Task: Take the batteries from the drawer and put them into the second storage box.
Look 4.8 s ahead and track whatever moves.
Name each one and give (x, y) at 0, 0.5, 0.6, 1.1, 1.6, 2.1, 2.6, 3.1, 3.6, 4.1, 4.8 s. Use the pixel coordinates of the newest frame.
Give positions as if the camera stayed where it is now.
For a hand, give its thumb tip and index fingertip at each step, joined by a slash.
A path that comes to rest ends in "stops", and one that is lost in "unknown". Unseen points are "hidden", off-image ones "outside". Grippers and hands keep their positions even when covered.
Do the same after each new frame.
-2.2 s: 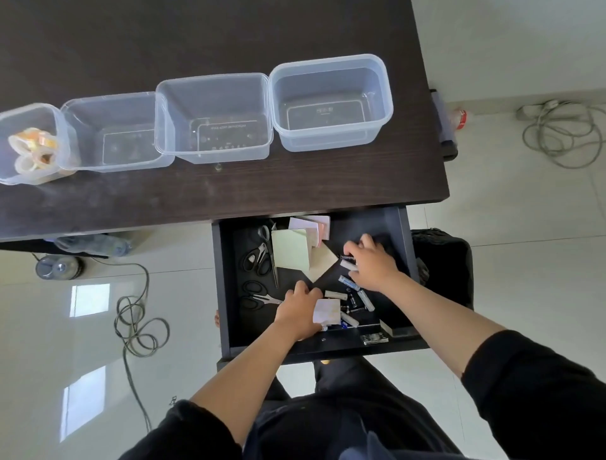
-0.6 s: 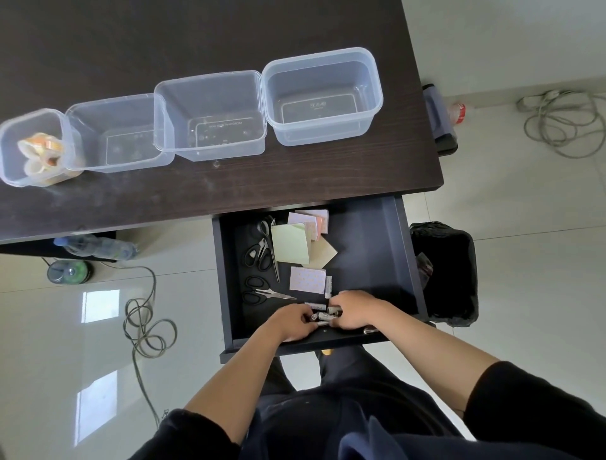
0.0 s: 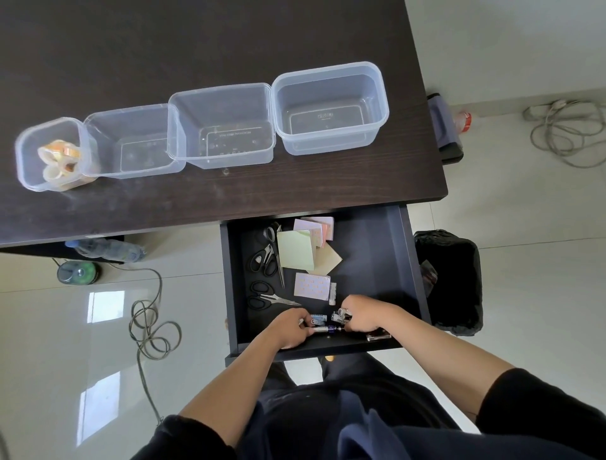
bunch of batteries: (340, 316) (339, 291) (328, 276) (195, 181) (115, 130) (130, 148) (142, 154) stops
blue-tipped battery: (324, 329) (313, 299) (303, 283) (161, 186) (120, 139) hidden hidden hidden hidden hidden hidden
left hand: (313, 329)/(311, 327) (302, 299)/(302, 299) (293, 284)/(292, 284) (146, 192)/(145, 191) (112, 139)/(117, 139) (113, 153)/(124, 125) (107, 153)/(115, 135) (223, 248)/(234, 241) (272, 299)/(267, 275) (277, 286)/(265, 257) (269, 278)/(270, 261)
right hand: (347, 328)/(353, 323) (336, 304)/(346, 300) (325, 290)/(332, 289) (187, 195)/(202, 197) (119, 144)/(119, 140) (130, 156)/(136, 153) (129, 137)/(123, 125) (242, 235)/(238, 231) (329, 292)/(322, 282) (340, 302)/(334, 299) (331, 310)/(338, 302)

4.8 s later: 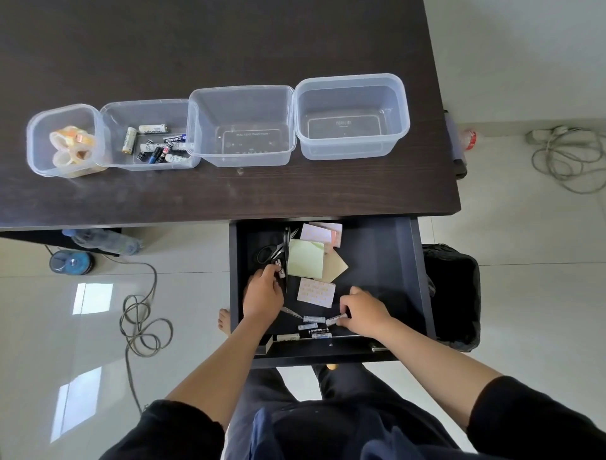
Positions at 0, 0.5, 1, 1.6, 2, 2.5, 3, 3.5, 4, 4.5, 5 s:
small bunch of batteries: (315, 326) (316, 327) (310, 325) (311, 324) (311, 327) (310, 330) (309, 333) (310, 332) (313, 330) (311, 314) (263, 226)
black-handled scissors: (289, 312) (289, 312) (286, 310) (283, 308) (268, 304) stops
left hand: (274, 282)/(276, 265) (280, 276)/(271, 244) (289, 330)/(280, 279) (277, 284)/(272, 282) (291, 316)/(301, 301) (298, 335)/(301, 329) (298, 337)/(303, 339) (298, 334)/(305, 330) (301, 331)/(305, 328) (286, 315)/(291, 316) (235, 241)/(242, 240)
right hand: (335, 318)/(342, 311) (329, 324)/(328, 309) (331, 331)/(317, 304) (332, 326)/(319, 300) (326, 334)/(313, 306) (312, 331)/(311, 321) (309, 338)/(312, 340) (317, 336)/(319, 334) (320, 337)/(322, 340) (336, 326)/(339, 327) (279, 231)/(290, 240)

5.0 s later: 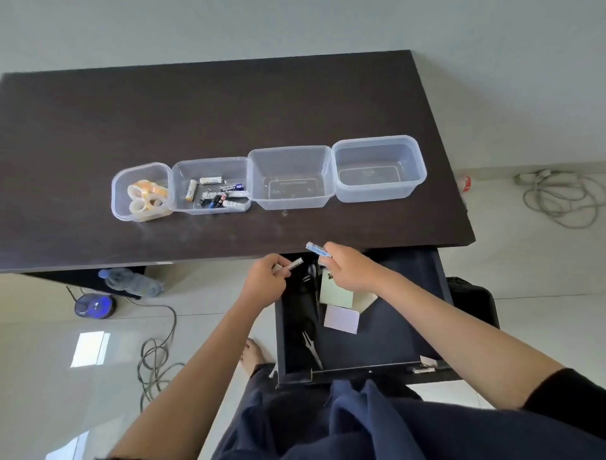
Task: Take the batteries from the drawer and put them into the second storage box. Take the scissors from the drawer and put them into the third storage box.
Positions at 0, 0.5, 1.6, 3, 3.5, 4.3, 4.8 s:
small bunch of batteries: (307, 256) (202, 171) (209, 191) stops
bunch of black-handled scissors: (311, 280) (311, 280) (311, 280) (305, 277) (311, 295) (298, 309) (286, 328)
black-handled scissors: (308, 341) (308, 341) (308, 341) (308, 341) (308, 341) (308, 341) (317, 310)
light green sticky note pad: (336, 292) (336, 292) (336, 292) (338, 288) (393, 300) (398, 306) (398, 306)
pink sticky note pads: (349, 266) (349, 266) (349, 266) (344, 266) (393, 279) (393, 287) (393, 287)
left hand: (282, 270)/(288, 269) (176, 183)/(181, 180) (240, 221)/(246, 214) (328, 305)/(312, 274) (320, 311)/(311, 286) (309, 318)/(296, 294) (299, 335)/(286, 313)
right hand: (323, 259)/(334, 266) (193, 167)/(199, 177) (248, 207)/(248, 205) (335, 290)/(343, 261) (390, 302)/(397, 288) (318, 322)/(305, 310) (316, 319)/(316, 304)

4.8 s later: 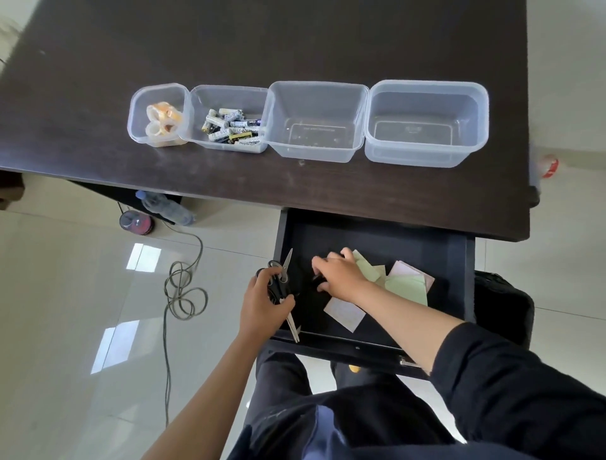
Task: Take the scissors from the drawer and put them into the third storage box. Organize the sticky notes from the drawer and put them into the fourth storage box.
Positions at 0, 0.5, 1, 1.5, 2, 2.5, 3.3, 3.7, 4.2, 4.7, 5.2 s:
bunch of black-handled scissors: (280, 286) (295, 233) (294, 109) (317, 101) (327, 99) (338, 113) (320, 131) stops
black-handled scissors: (318, 276) (358, 231) (359, 196) (341, 195) (330, 186) (335, 189) (318, 118) (312, 123) (321, 127) stops
light green sticky note pad: (366, 267) (366, 267) (366, 267) (366, 267) (366, 267) (366, 267) (366, 267) (366, 267) (366, 267) (357, 271) (357, 285)
left hand: (291, 297)/(283, 272) (310, 247)/(300, 218) (295, 124)/(301, 90) (299, 103)/(322, 86) (302, 102)/(338, 69) (315, 114)/(352, 85) (281, 146)/(287, 75) (283, 148)/(286, 73) (303, 173)/(305, 130) (349, 268)/(350, 248) (353, 288)/(350, 261)
right hand: (316, 285)/(319, 270) (362, 233)/(364, 222) (368, 188)/(368, 177) (346, 188)/(347, 180) (329, 179)/(335, 170) (337, 182)/(341, 171) (333, 101)/(345, 95) (323, 111)/(333, 97) (348, 186)/(355, 178) (387, 292)/(389, 279) (373, 290)/(382, 257)

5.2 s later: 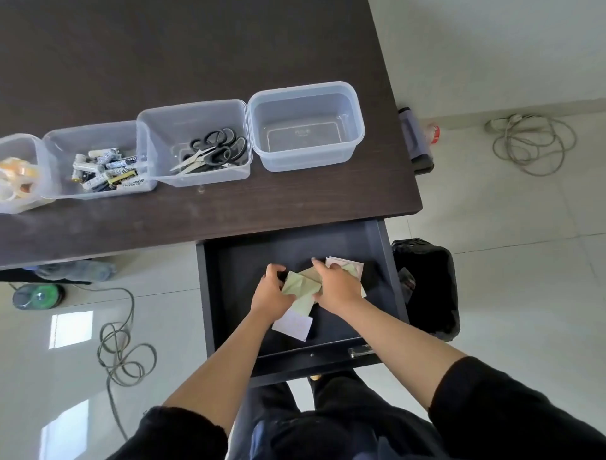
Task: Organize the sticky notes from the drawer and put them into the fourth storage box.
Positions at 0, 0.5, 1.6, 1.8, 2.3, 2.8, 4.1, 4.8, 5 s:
light green sticky note pad: (352, 277) (352, 277) (352, 277) (352, 277) (352, 277) (352, 277) (352, 277) (347, 321) (340, 315)
light green sticky note pad: (300, 290) (278, 299) (260, 292) (262, 288) (265, 292) (259, 298) hidden hidden hidden
tan sticky note pad: (313, 278) (310, 292) (286, 277) (288, 276) (283, 282) (278, 289) (269, 308) (270, 316) (271, 314)
pink sticky note pads: (345, 266) (345, 266) (345, 266) (345, 266) (345, 266) (345, 266) (343, 297) (347, 354) (347, 354)
left hand: (294, 297)/(285, 271) (266, 303)/(269, 300) (261, 306)/(252, 276) (264, 307)/(255, 273) (270, 315)/(258, 276) (266, 308)/(252, 277) (257, 333)/(252, 298) (260, 339)/(252, 307) (260, 337)/(253, 305)
right hand: (313, 292)/(314, 257) (328, 295)/(324, 274) (295, 284)/(303, 276) (295, 283)/(306, 280) (291, 292)/(301, 285) (285, 297)/(293, 284) (352, 294)/(338, 280) (343, 326)/(340, 305) (337, 322)/(338, 308)

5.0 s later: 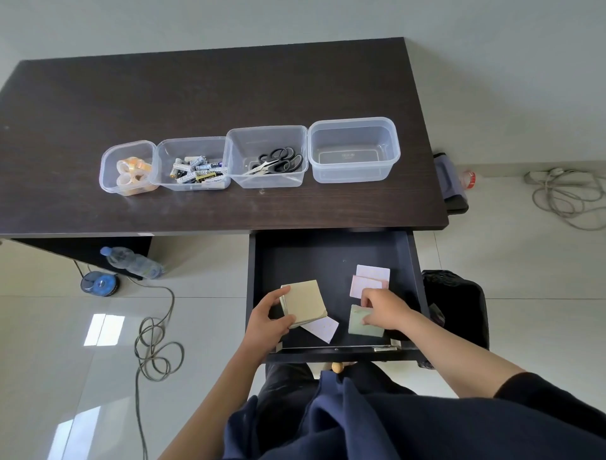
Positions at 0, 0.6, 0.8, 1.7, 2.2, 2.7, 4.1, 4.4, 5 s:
light green sticky note pad: (365, 321) (331, 269) (319, 274) (302, 286) (297, 291) (298, 295) (316, 273) (314, 264) (281, 271)
tan sticky note pad: (304, 302) (319, 295) (315, 294) hidden hidden hidden hidden hidden hidden
left hand: (293, 317)/(290, 289) (308, 307)/(299, 270) (307, 301)/(294, 267) (305, 301)/(289, 263) (297, 292)/(295, 271) (297, 311)/(298, 279) (309, 303)/(296, 260) (303, 292)/(302, 266) (278, 312)/(276, 279)
right hand: (362, 323)/(364, 310) (339, 270)/(348, 263) (330, 276)/(338, 273) (323, 285)/(330, 279) (320, 293)/(325, 286) (320, 299)/(324, 291) (324, 285)/(326, 261) (321, 287)/(325, 261) (323, 324)/(325, 310)

